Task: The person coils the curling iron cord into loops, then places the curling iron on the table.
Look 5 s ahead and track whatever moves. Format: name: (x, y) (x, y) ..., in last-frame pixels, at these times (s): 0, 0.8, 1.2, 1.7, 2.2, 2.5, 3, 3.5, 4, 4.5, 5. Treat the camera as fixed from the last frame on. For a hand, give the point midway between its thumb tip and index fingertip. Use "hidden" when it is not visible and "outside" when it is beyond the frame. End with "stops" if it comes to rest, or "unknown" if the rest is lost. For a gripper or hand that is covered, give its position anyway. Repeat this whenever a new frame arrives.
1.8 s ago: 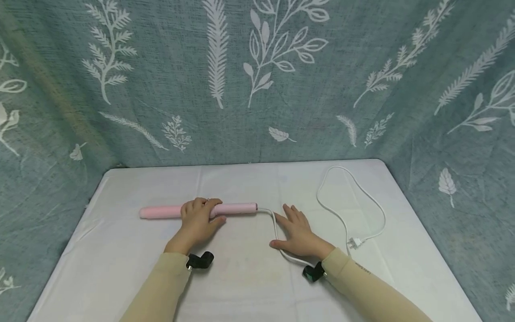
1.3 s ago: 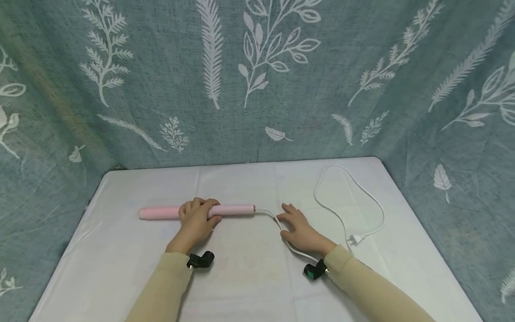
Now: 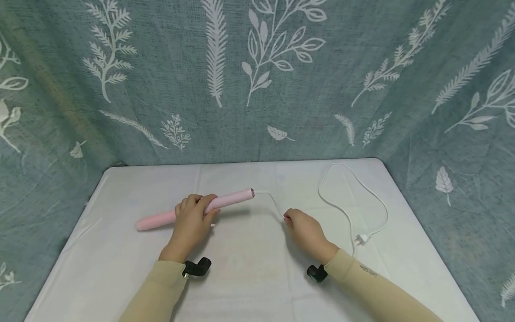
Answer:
pink curling iron with white cord: (196, 209) (208, 213) (212, 219) (213, 219) (212, 212) (210, 210) (209, 214) (209, 220) (207, 221) (206, 221) (203, 215)
left hand: (210, 203) (221, 207) (223, 220) (222, 220) (219, 211) (220, 206) (223, 210) (223, 217) (220, 221) (217, 221) (214, 214)
right hand: (274, 218) (248, 224) (245, 230) (250, 213) (255, 213) (248, 223) (248, 231) (249, 220) (249, 204) (249, 209) (250, 214)

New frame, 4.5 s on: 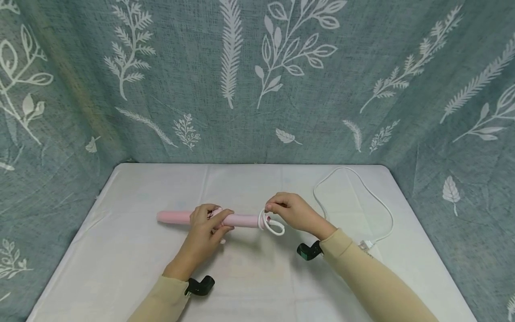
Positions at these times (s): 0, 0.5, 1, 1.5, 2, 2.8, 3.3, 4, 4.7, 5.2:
pink curling iron with white cord: (214, 219) (211, 213) (213, 212) (212, 211) (209, 216) (210, 220) (210, 228) (211, 229) (210, 222) (205, 217)
left hand: (225, 220) (222, 213) (224, 210) (225, 206) (224, 210) (226, 217) (228, 228) (226, 229) (223, 221) (219, 212)
right hand: (256, 209) (256, 214) (255, 218) (261, 225) (261, 226) (261, 221) (257, 216) (258, 212) (256, 214) (251, 224)

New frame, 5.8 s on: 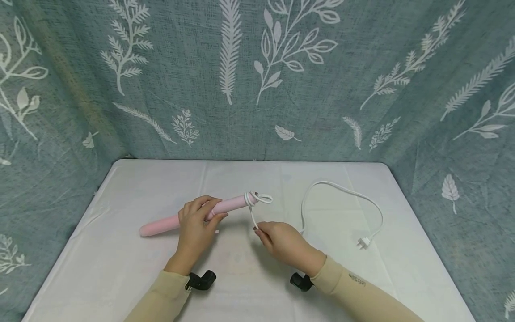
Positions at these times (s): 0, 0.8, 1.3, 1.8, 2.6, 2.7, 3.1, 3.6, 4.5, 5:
pink curling iron with white cord: (200, 215) (199, 217) (201, 223) (204, 230) (206, 228) (205, 226) (202, 222) (203, 220) (196, 214) (193, 214)
left hand: (216, 207) (217, 212) (220, 218) (222, 228) (221, 226) (220, 225) (215, 221) (217, 219) (209, 208) (211, 205)
right hand: (247, 232) (250, 228) (248, 216) (248, 208) (250, 205) (249, 206) (246, 209) (254, 195) (242, 219) (247, 224)

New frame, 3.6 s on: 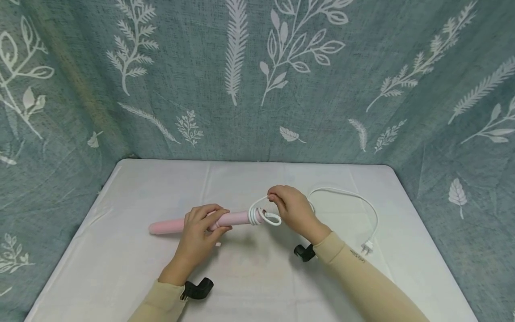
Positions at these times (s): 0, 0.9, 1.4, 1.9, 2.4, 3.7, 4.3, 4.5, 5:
pink curling iron with white cord: (207, 222) (199, 216) (197, 215) (201, 220) (206, 229) (208, 231) (203, 220) (195, 213) (189, 207)
left hand: (221, 220) (213, 209) (215, 207) (219, 214) (224, 227) (224, 231) (214, 216) (208, 204) (197, 194)
right hand: (258, 197) (245, 221) (251, 226) (250, 224) (251, 220) (250, 210) (254, 217) (254, 224) (265, 207)

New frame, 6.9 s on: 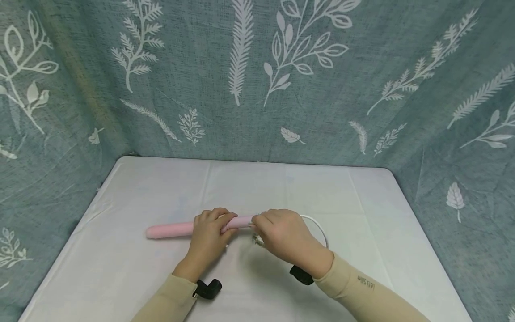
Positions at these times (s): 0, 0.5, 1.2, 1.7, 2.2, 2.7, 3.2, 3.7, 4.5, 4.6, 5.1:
pink curling iron with white cord: (208, 226) (213, 230) (222, 234) (215, 225) (212, 222) (208, 219) (203, 215) (192, 213) (196, 221) (197, 221) (207, 228)
left hand: (228, 221) (233, 227) (234, 233) (227, 224) (224, 218) (220, 212) (216, 207) (208, 200) (214, 209) (215, 211) (227, 221)
right hand: (245, 223) (252, 206) (259, 195) (257, 211) (243, 225) (244, 235) (245, 226) (250, 226) (240, 230) (240, 227) (245, 217)

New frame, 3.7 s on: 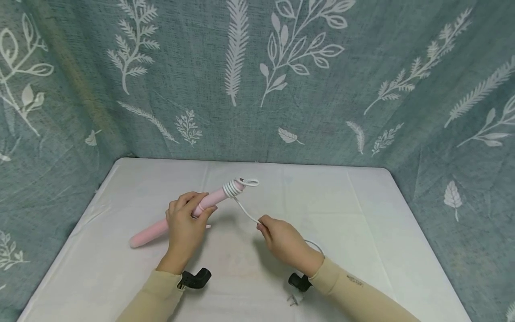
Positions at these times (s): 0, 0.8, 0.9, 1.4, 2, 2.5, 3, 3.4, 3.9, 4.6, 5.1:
pink curling iron with white cord: (189, 214) (194, 222) (194, 222) (204, 229) (216, 233) (216, 232) (213, 229) (212, 224) (206, 217) (191, 206) (193, 214)
left hand: (205, 201) (212, 210) (213, 212) (225, 222) (231, 232) (230, 230) (228, 226) (226, 218) (220, 207) (204, 192) (210, 200)
right hand: (248, 227) (237, 230) (237, 227) (242, 217) (252, 210) (252, 214) unknown

